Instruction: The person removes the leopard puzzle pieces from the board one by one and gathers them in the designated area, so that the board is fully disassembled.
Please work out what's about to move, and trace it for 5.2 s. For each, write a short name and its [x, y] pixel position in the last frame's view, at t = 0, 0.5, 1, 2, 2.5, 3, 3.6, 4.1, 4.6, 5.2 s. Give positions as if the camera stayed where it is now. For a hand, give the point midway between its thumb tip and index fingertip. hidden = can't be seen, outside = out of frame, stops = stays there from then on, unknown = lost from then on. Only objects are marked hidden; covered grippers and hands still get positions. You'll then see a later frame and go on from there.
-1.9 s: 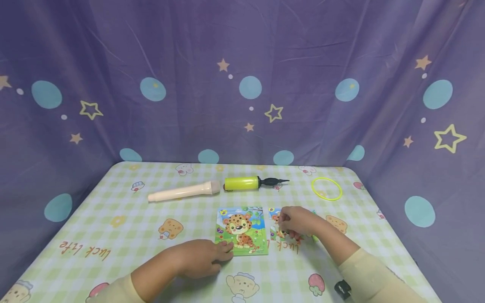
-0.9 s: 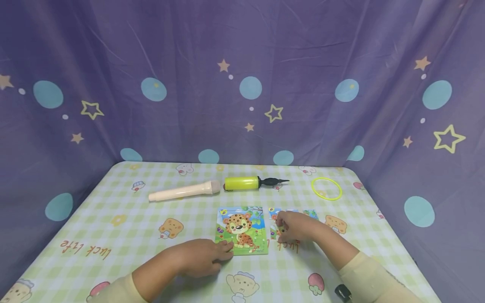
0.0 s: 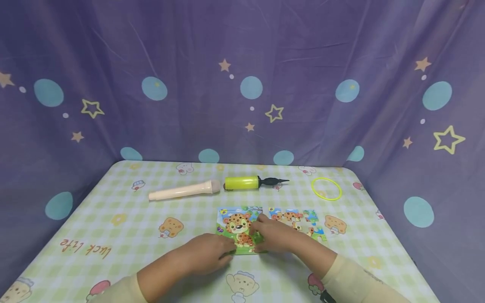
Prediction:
green corner puzzle piece with leopard tail: [258, 246] [257, 245] [257, 241] [285, 237] [317, 251] [321, 252] [323, 254] [325, 251] stops
right hand: [246, 245] [246, 244] [246, 244] [276, 231] [307, 242] [311, 241] [314, 243] [272, 226] [237, 242] [238, 245]

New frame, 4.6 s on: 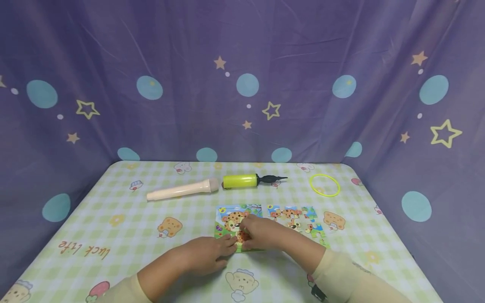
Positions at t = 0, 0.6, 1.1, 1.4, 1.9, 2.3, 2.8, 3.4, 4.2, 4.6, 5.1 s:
puzzle piece with leopard paws: [240, 245] [240, 245] [240, 245] [239, 243] [240, 240] [270, 225] [297, 244] stops
right hand: [237, 241] [238, 243] [238, 243] [238, 243] [237, 237] [268, 220] [292, 239] [293, 242] [290, 240] [272, 230] [233, 228]

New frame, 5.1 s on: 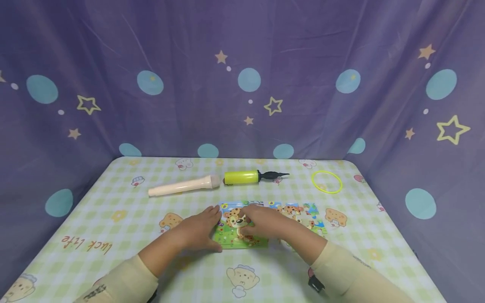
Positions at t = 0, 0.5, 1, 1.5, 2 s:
green grass corner puzzle piece: [224, 238] [224, 238] [224, 236] [232, 228] [269, 229]
right hand: [234, 225] [221, 237] [220, 231] [229, 218] [263, 218]

